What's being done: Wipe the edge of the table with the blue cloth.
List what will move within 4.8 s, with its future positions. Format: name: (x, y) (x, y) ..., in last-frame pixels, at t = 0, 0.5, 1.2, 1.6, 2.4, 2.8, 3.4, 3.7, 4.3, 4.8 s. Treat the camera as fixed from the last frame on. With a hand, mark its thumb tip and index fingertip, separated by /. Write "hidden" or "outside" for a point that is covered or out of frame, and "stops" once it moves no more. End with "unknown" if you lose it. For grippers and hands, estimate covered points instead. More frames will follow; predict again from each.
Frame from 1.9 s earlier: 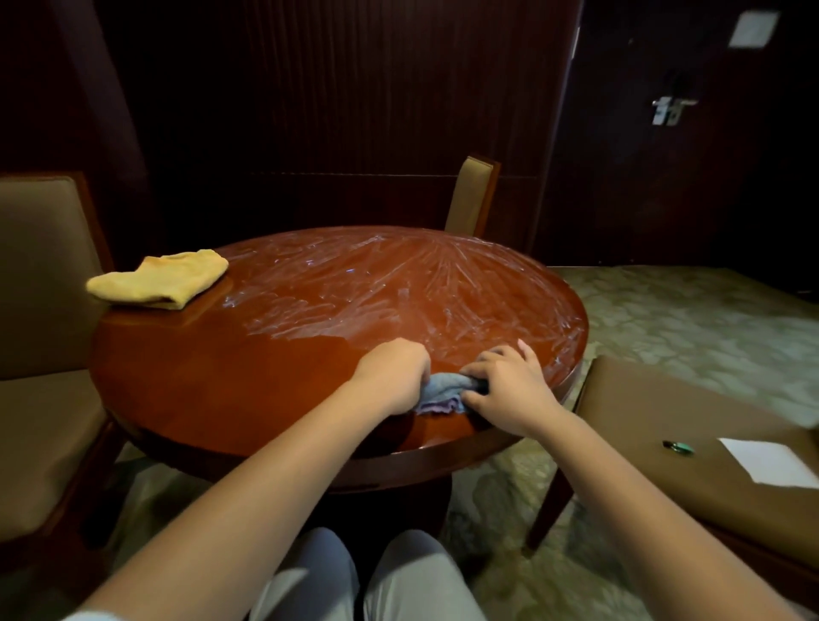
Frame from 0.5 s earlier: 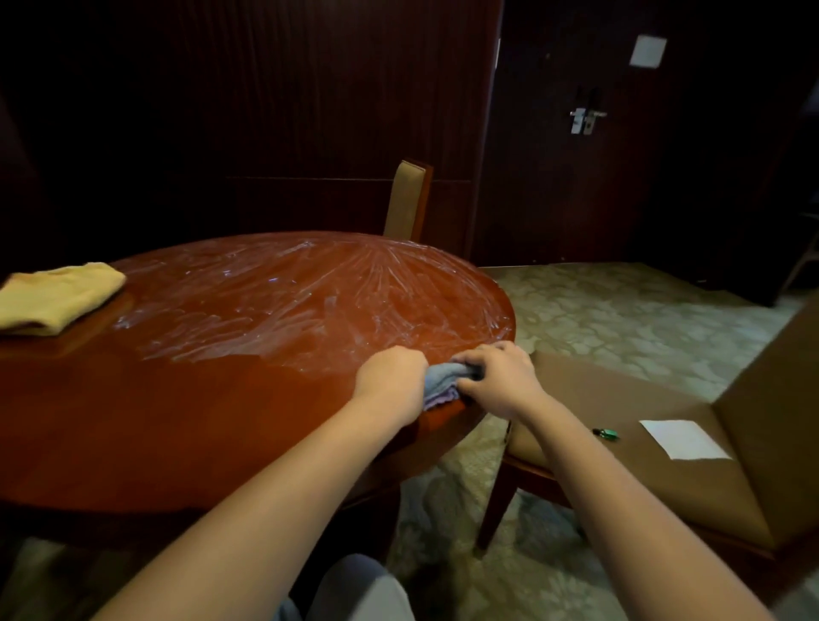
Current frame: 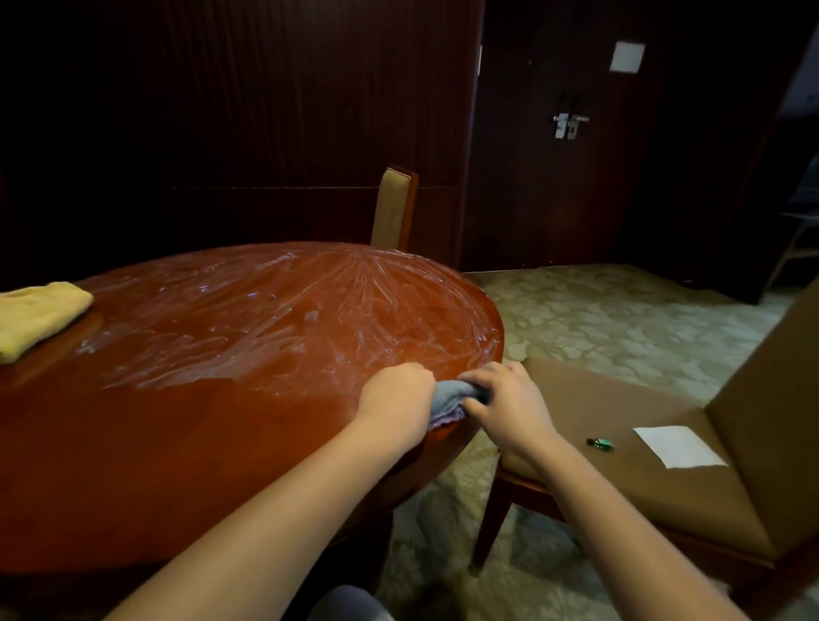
blue cloth: (449, 399) (459, 386) (464, 384) (469, 374) (474, 361) (471, 359) (475, 342) (480, 335) (472, 326) (470, 323)
left hand: (424, 402)/(419, 392) (435, 391)/(428, 383) (432, 379)/(431, 373) (436, 370)/(436, 363) (445, 355)/(443, 349) (443, 350)/(442, 346) (451, 339)/(452, 336) (460, 332)/(457, 329) (451, 324)/(449, 322) (452, 318)/(453, 314)
right hand: (462, 393)/(454, 368) (476, 377)/(467, 357) (481, 379)/(472, 368) (486, 370)/(476, 361) (487, 354)/(477, 344) (487, 353)/(478, 343) (487, 345)/(478, 340) (485, 333)/(479, 320) (480, 319)/(476, 306) (474, 317)/(471, 303)

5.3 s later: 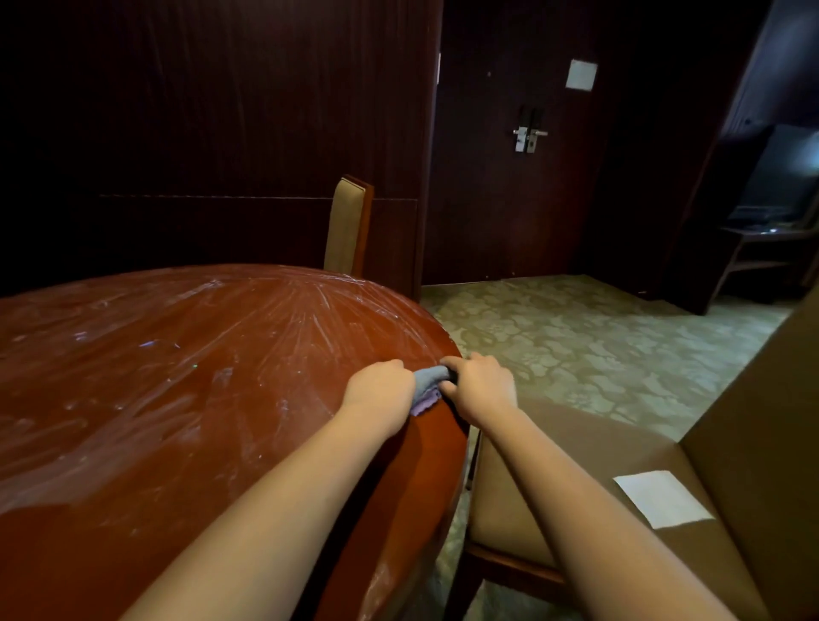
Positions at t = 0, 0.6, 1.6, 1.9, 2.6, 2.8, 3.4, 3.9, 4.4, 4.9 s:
blue cloth: (429, 385) (421, 437) (283, 461) (267, 502) (253, 466) (237, 460) (206, 465) (202, 460) (193, 454) (182, 449)
left hand: (396, 388)/(396, 386) (375, 415)/(380, 414) (216, 475)/(234, 464) (193, 488)/(225, 483) (192, 465)/(196, 453) (168, 466)/(179, 456) (151, 468)/(162, 461) (145, 463)/(154, 460) (121, 461)/(132, 458) (123, 459)/(127, 457)
right hand: (442, 378)/(439, 361) (437, 437)/(454, 434) (312, 449)/(318, 439) (302, 494)/(327, 484) (273, 464)/(282, 453) (260, 452)/(271, 439) (226, 459)/(241, 436) (238, 441)/(244, 444) (225, 446)/(238, 446) (206, 442)/(219, 436)

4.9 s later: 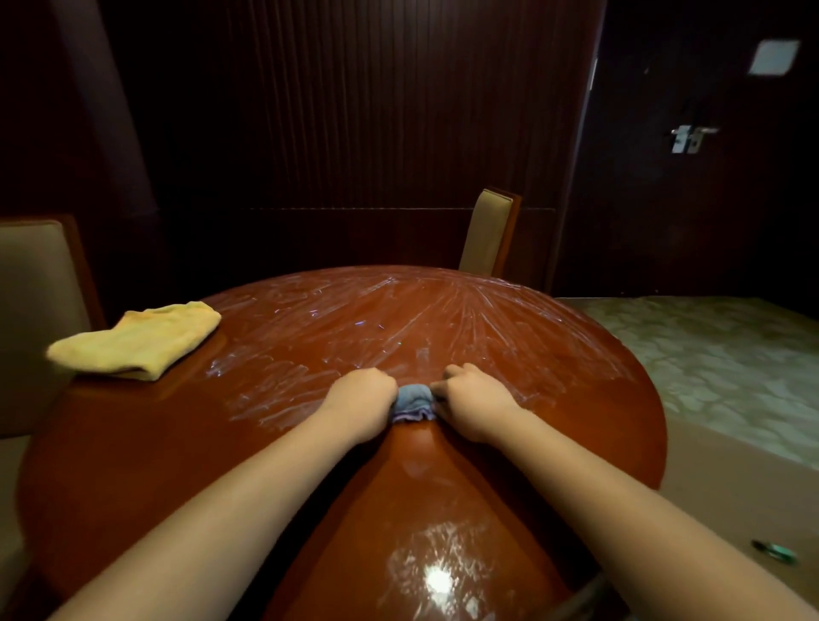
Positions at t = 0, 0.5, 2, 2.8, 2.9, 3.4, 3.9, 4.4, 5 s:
blue cloth: (413, 402) (403, 410) (336, 396) (303, 423) (299, 402) (293, 414) (288, 364) (296, 369) (330, 426)
left hand: (378, 401)/(376, 401) (381, 409)/(369, 411) (300, 393)/(307, 388) (269, 418)/(269, 425) (268, 402)/(269, 405) (257, 412)/(256, 416) (257, 365)/(262, 363) (263, 370)/(265, 365) (288, 424)/(290, 429)
right hand: (432, 399)/(437, 398) (422, 405)/(423, 401) (350, 392)/(353, 389) (325, 420)/(335, 410) (317, 400)/(325, 390) (313, 408)/(320, 399) (302, 360)/(305, 355) (308, 365)/(310, 358) (346, 424)/(348, 409)

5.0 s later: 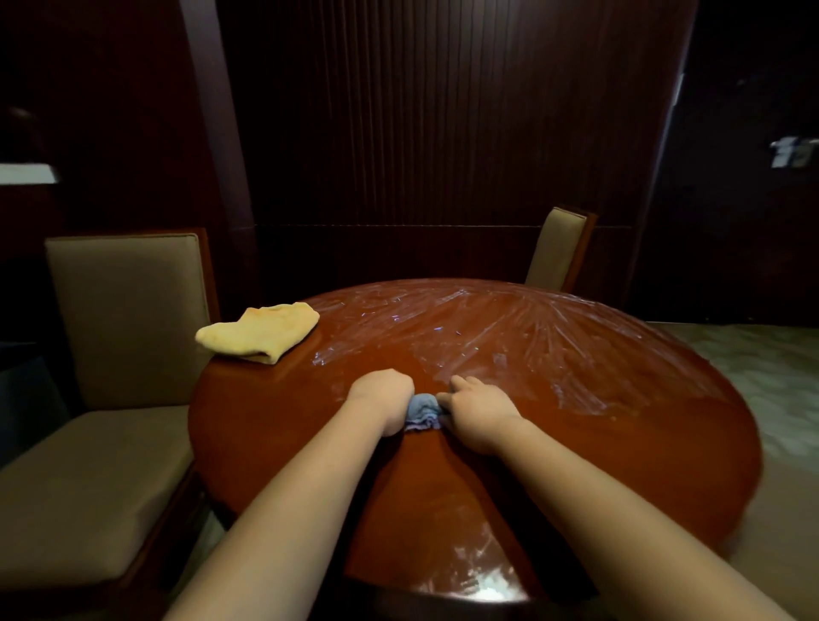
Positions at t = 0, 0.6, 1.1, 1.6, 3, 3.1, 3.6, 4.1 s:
blue cloth: (424, 412) (437, 367) (436, 353) (465, 395) (474, 346) (476, 350) (494, 390) (530, 415)
left hand: (391, 406)/(391, 410) (411, 360)/(412, 361) (411, 348)/(412, 345) (434, 385)/(435, 383) (453, 340)/(451, 338) (452, 343)/(452, 341) (463, 383)/(464, 385) (494, 406)/(494, 405)
right hand: (437, 412)/(437, 400) (448, 364)/(445, 357) (449, 346)/(444, 341) (482, 390)/(476, 383) (489, 340)/(487, 337) (490, 343)/(488, 340) (516, 384)/(512, 379) (548, 412)/(542, 399)

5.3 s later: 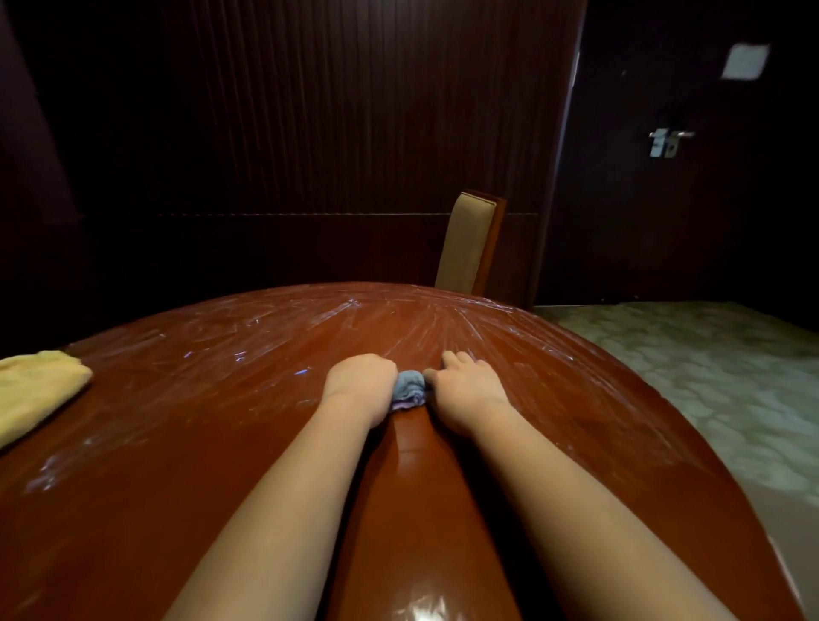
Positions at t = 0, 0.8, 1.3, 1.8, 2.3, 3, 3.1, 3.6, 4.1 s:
blue cloth: (409, 389) (473, 491) (526, 594) outside outside (528, 462) (521, 444) (526, 463) (522, 469)
left hand: (375, 384)/(374, 382) (419, 488)/(419, 476) (476, 589)/(467, 553) outside outside (489, 454)/(483, 439) (487, 440)/(478, 424) (490, 468)/(479, 456) (485, 469)/(475, 458)
right hand: (429, 378)/(422, 369) (499, 485)/(489, 463) (559, 591)/(546, 547) outside outside (543, 458)/(532, 436) (535, 438)/(525, 416) (543, 462)/(535, 435) (547, 451)/(524, 435)

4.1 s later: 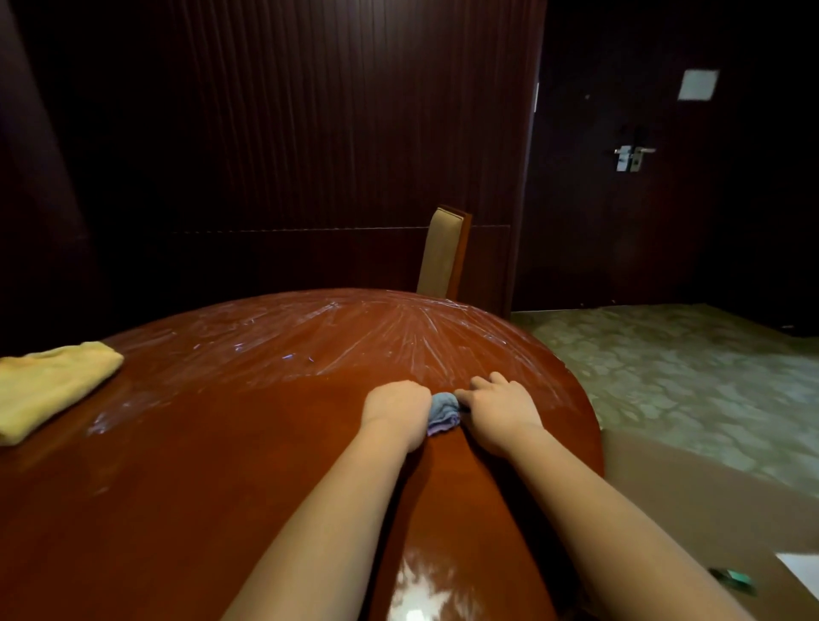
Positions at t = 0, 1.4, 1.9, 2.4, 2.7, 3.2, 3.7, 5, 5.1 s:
blue cloth: (443, 412) (433, 398) (424, 361) (428, 380) (447, 416) (474, 407) (459, 360) (516, 401) (515, 389)
left hand: (414, 411)/(409, 406) (398, 388)/(402, 390) (397, 351)/(399, 350) (397, 372)/(399, 371) (409, 408)/(412, 407) (440, 403)/(437, 400) (433, 355)/(433, 355) (484, 391)/(483, 389) (484, 380)/(483, 379)
right hand: (460, 399)/(449, 391) (439, 397)/(443, 388) (430, 358)/(434, 353) (437, 376)/(440, 371) (459, 415)/(463, 405) (491, 402)/(480, 391) (473, 355)/(466, 347) (529, 399)/(526, 388) (527, 388)/(526, 380)

